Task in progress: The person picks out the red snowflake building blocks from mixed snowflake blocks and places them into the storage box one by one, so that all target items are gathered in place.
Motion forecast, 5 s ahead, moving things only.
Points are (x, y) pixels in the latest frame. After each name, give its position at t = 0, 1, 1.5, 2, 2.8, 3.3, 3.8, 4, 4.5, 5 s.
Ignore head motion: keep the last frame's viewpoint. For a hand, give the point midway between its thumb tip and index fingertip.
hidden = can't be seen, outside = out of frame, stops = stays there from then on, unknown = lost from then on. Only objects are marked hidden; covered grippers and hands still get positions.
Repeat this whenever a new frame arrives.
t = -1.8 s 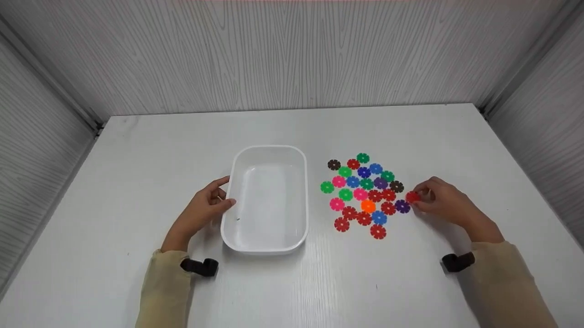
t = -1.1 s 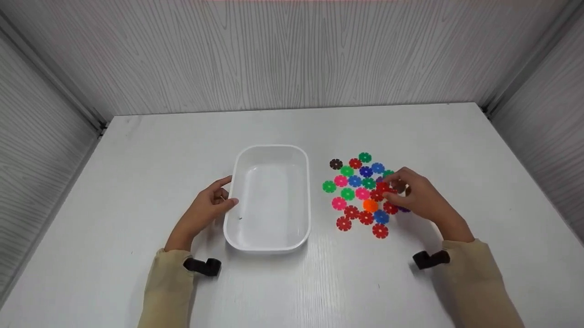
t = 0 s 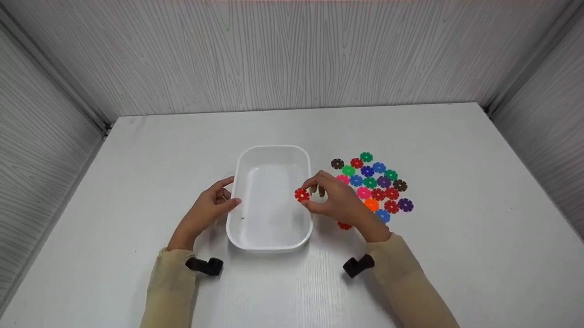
red snowflake block: (302, 195) (283, 206) (284, 214) stops
red snowflake block: (345, 225) (345, 225) (345, 225) (345, 225) (345, 225) (344, 222) (345, 223) (345, 223) (344, 223) (344, 210)
right hand: (299, 193) (280, 204) (281, 202) (306, 190) (340, 215) (340, 219) (342, 221) (341, 222) (342, 221) (340, 210)

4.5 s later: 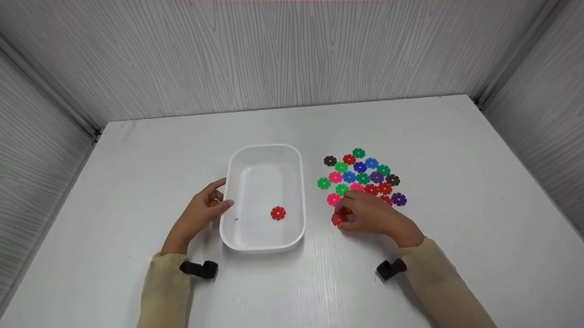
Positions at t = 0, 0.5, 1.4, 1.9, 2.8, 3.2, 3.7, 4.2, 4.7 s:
red snowflake block: (339, 220) (337, 207) (275, 203) (256, 218) (258, 229) stops
right hand: (336, 218) (333, 207) (271, 202) (254, 216) (253, 219) (261, 210) (326, 191) (348, 200) (344, 206)

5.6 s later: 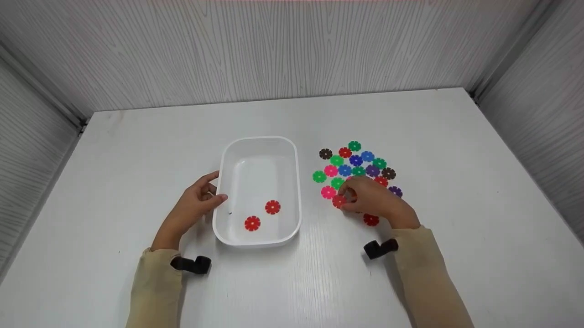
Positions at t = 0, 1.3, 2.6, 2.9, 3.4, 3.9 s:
red snowflake block: (339, 201) (313, 185) (280, 215) (281, 228) stops
right hand: (336, 200) (311, 184) (279, 212) (280, 209) (326, 185) (352, 193)

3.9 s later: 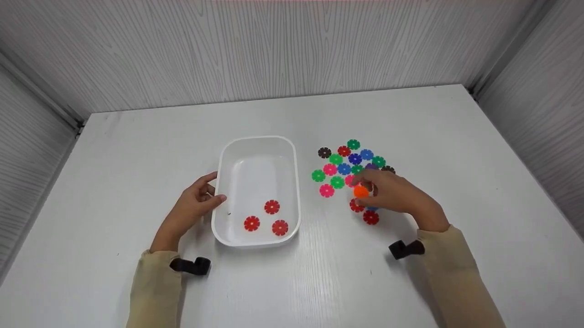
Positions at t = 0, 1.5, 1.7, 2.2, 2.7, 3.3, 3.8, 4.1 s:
red snowflake block: (357, 205) (356, 206) (355, 206) (353, 205) (352, 205) (348, 205) (349, 195) (341, 182)
right hand: (351, 192) (352, 205) (352, 204) (349, 203) (352, 202) (350, 205) (351, 194) (343, 183)

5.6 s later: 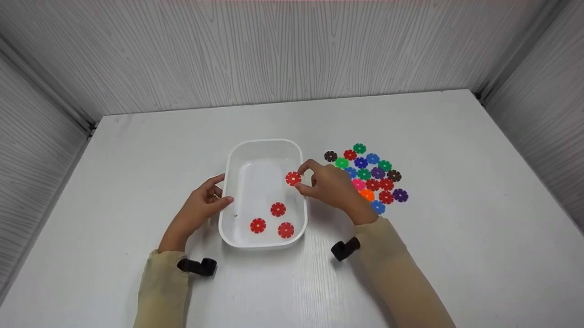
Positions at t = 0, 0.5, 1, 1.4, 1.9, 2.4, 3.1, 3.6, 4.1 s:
red snowflake block: (293, 179) (287, 178) (286, 190) stops
right hand: (295, 177) (288, 176) (288, 174) (297, 174) (326, 190) (351, 206) (362, 225) stops

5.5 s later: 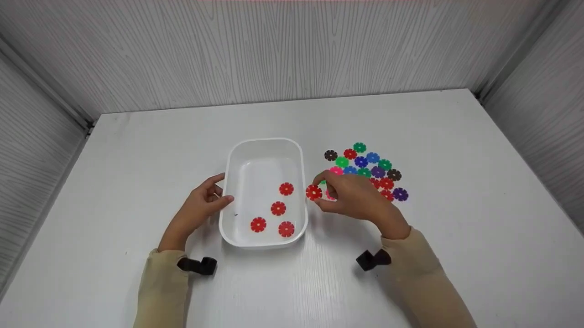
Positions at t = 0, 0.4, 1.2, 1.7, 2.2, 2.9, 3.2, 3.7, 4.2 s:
red snowflake block: (314, 192) (292, 197) (292, 202) (282, 214) stops
right hand: (311, 191) (291, 196) (291, 200) (291, 195) (346, 163) (369, 175) (369, 180) stops

